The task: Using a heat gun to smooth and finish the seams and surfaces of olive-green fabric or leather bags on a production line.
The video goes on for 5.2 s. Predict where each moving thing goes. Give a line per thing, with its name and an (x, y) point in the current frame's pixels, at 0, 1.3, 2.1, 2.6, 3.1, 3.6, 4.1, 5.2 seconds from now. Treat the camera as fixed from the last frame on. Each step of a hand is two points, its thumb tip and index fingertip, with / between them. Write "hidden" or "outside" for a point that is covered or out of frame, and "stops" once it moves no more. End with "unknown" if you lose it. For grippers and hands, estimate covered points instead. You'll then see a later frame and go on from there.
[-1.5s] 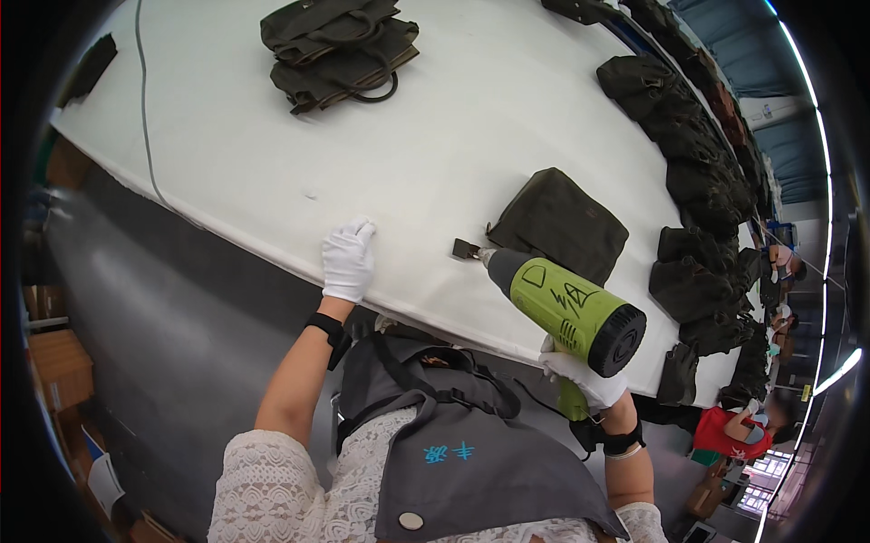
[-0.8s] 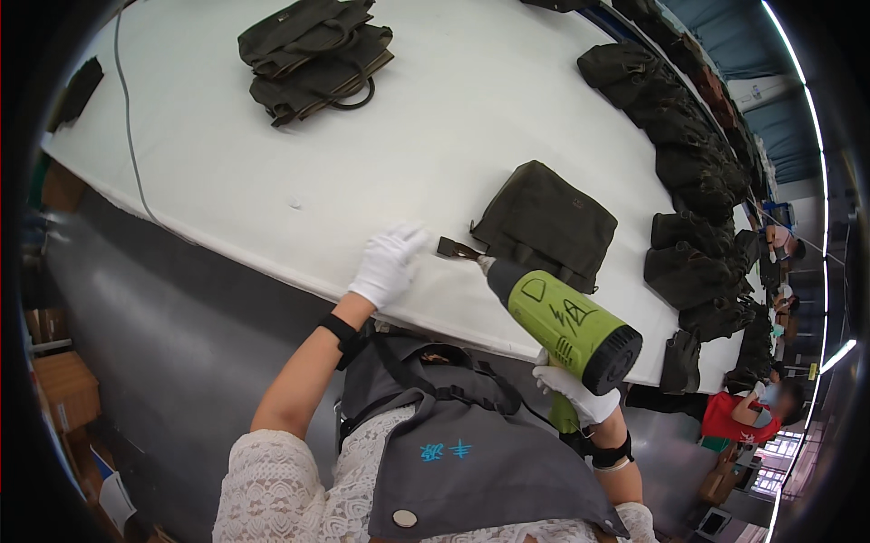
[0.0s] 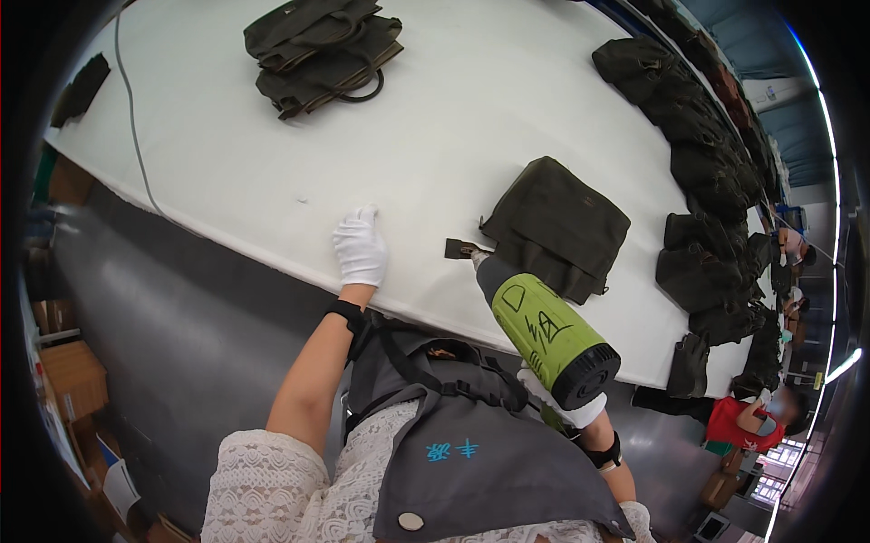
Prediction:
green and black heat gun: (544, 330) (581, 322) (604, 297) (601, 284) (635, 234) (659, 234) (639, 309) (619, 358)
left hand: (373, 220)/(374, 208) (371, 242)/(365, 227) stops
right hand: (522, 380)/(524, 358) (547, 370)/(551, 359) (574, 342)/(576, 331) (574, 332)/(578, 320) (603, 282)/(608, 275) (627, 274)/(629, 268) (608, 350)/(613, 340) (591, 399)/(594, 388)

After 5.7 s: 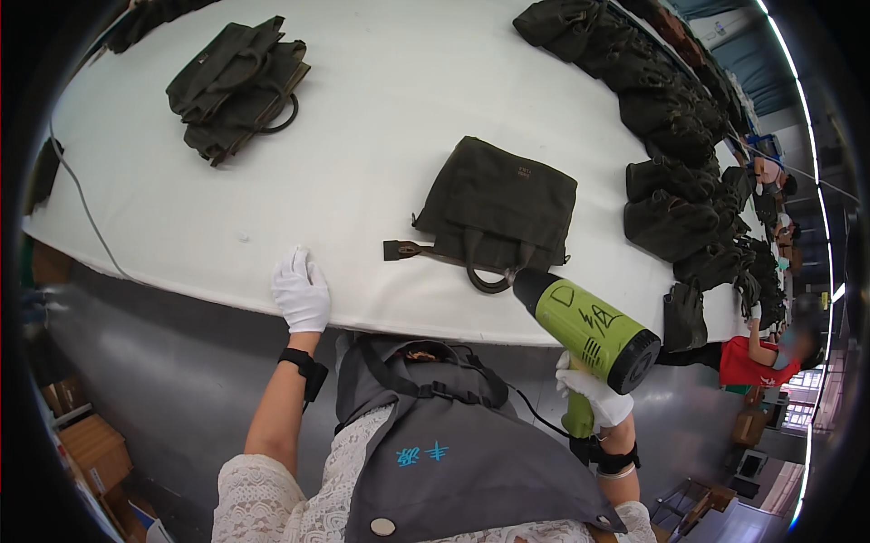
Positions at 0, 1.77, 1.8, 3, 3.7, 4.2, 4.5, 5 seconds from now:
green and black heat gun: (587, 327) (671, 344) (672, 344) (576, 341) (516, 333) (614, 334) (604, 348) (601, 346)
left hand: (313, 268)/(303, 251) (484, 256)/(475, 258) (483, 257)/(475, 259) (339, 263)/(332, 264) (345, 263)/(338, 258) (337, 263)/(332, 259) (334, 252)/(323, 252) (345, 250)/(337, 249)
right hand: (561, 372)/(564, 360) (654, 389)/(645, 352) (654, 389)/(646, 353) (558, 390)/(559, 372) (506, 387)/(498, 359) (583, 374)/(587, 367) (575, 385)/(579, 384) (570, 387)/(573, 375)

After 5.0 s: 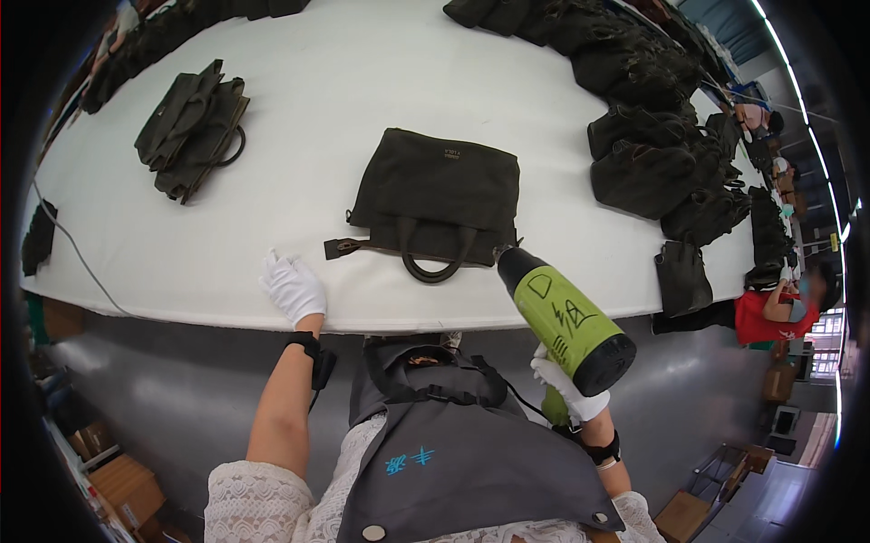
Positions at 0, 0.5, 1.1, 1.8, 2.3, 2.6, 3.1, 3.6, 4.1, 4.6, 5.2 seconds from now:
green and black heat gun: (564, 318) (592, 282) (597, 256) (600, 201) (536, 174) (519, 230) (554, 228) (575, 318) (601, 283) (629, 256) (638, 271)
olive-green handbag: (438, 197) (438, 197) (438, 197) (438, 197) (438, 197) (438, 197) (438, 197) (438, 197) (438, 197) (421, 196) (415, 196)
left hand: (300, 259)/(294, 259) (313, 274)/(300, 274) (308, 275)/(295, 275) (306, 278)/(298, 280) (313, 280)/(304, 279) (316, 275)/(311, 277) (300, 268)/(293, 269) (255, 244)/(244, 234) (411, 291)/(400, 261) (413, 263)/(414, 258) (387, 285)/(390, 266)
right hand: (533, 367)/(537, 354) (568, 331)/(571, 323) (585, 309)/(584, 293) (579, 255)/(580, 249) (515, 233)/(515, 227) (511, 292)/(511, 276) (529, 289)/(534, 280) (557, 366)/(560, 354) (585, 332)/(586, 316) (618, 302)/(615, 287) (631, 326)/(633, 299)

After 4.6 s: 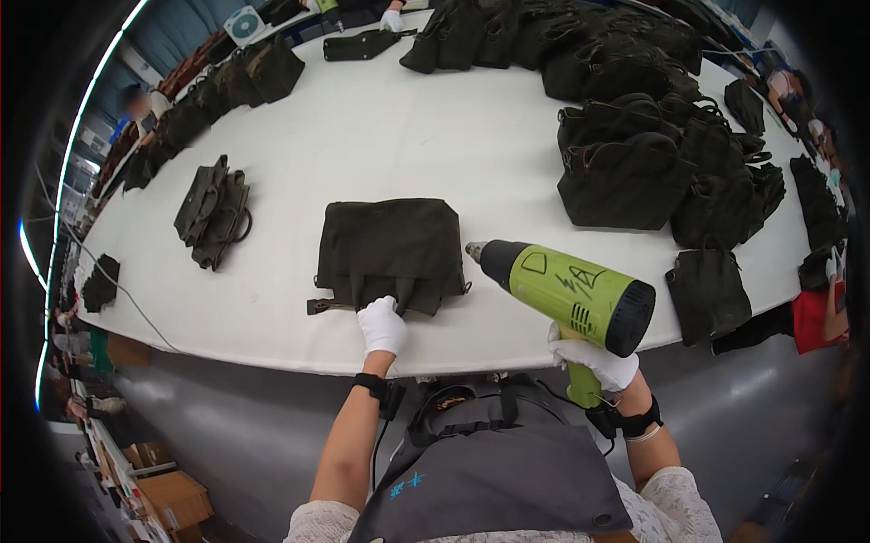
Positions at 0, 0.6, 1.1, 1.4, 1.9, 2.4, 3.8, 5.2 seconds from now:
green and black heat gun: (570, 292) (563, 312) (604, 317) (520, 304) (424, 344) (418, 342) (389, 293) (444, 308)
olive-green handbag: (390, 254) (372, 257) (374, 244) (406, 265) stops
left hand: (392, 315)/(393, 310) (358, 336)/(358, 320) (380, 330)/(384, 315) (370, 331)/(364, 327) (291, 347)/(288, 365) stops
right hand: (555, 351)/(552, 332) (559, 381)/(557, 348) (572, 397)/(575, 381) (513, 376)/(513, 350) (441, 393)/(429, 378) (428, 399)/(424, 373) (399, 354)/(401, 340) (447, 364)/(450, 352)

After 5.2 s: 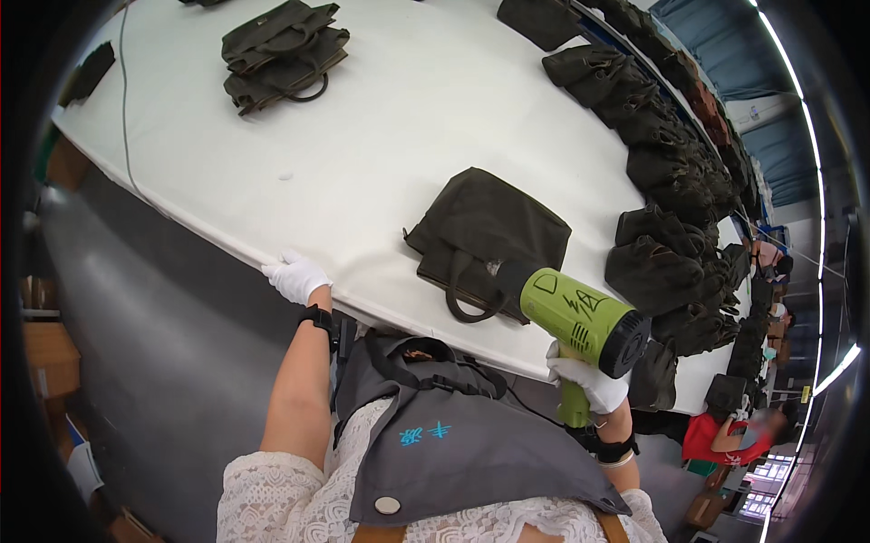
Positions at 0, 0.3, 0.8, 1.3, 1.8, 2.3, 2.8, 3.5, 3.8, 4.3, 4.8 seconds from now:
green and black heat gun: (574, 312) (568, 329) (549, 346) (564, 335) (586, 304) (631, 299) (601, 356) (593, 367) (607, 340) (619, 333) (591, 360)
right hand: (556, 358)/(558, 348) (543, 376)/(545, 366) (536, 393)/(537, 373) (542, 385)/(543, 372) (556, 353)/(561, 336) (599, 340)/(602, 334) (578, 396)/(581, 386) (568, 409)/(571, 397) (575, 381)/(579, 377) (590, 368)/(592, 366) (572, 402)/(574, 386)

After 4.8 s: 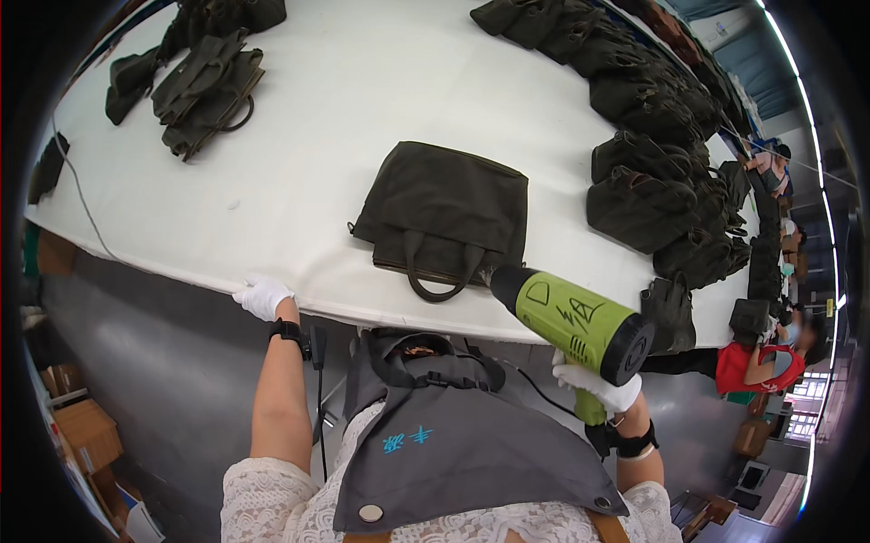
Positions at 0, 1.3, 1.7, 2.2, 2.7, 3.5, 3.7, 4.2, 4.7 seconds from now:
green and black heat gun: (572, 319) (624, 263) (648, 292) (616, 304) (616, 286) (585, 255) (574, 226) (563, 295) (576, 311)
olive-green handbag: (443, 213) (436, 214) (419, 210) (383, 212) (368, 197) (286, 188) (297, 200) (274, 187) (250, 184)
left hand: (246, 278)/(246, 291) (433, 300)/(435, 290) (390, 284)/(398, 280) (331, 283)/(331, 276) (302, 258)/(297, 245) (252, 225)/(249, 201) (250, 218)/(254, 199) (233, 221)/(239, 206) (212, 222)/(220, 209)
right hand: (559, 371)/(559, 352) (609, 307)/(607, 302) (630, 339)/(627, 312) (602, 355)/(604, 331) (592, 345)/(596, 309) (570, 327)/(574, 310) (549, 320)/(539, 306) (590, 365)/(580, 331) (568, 386)/(565, 357)

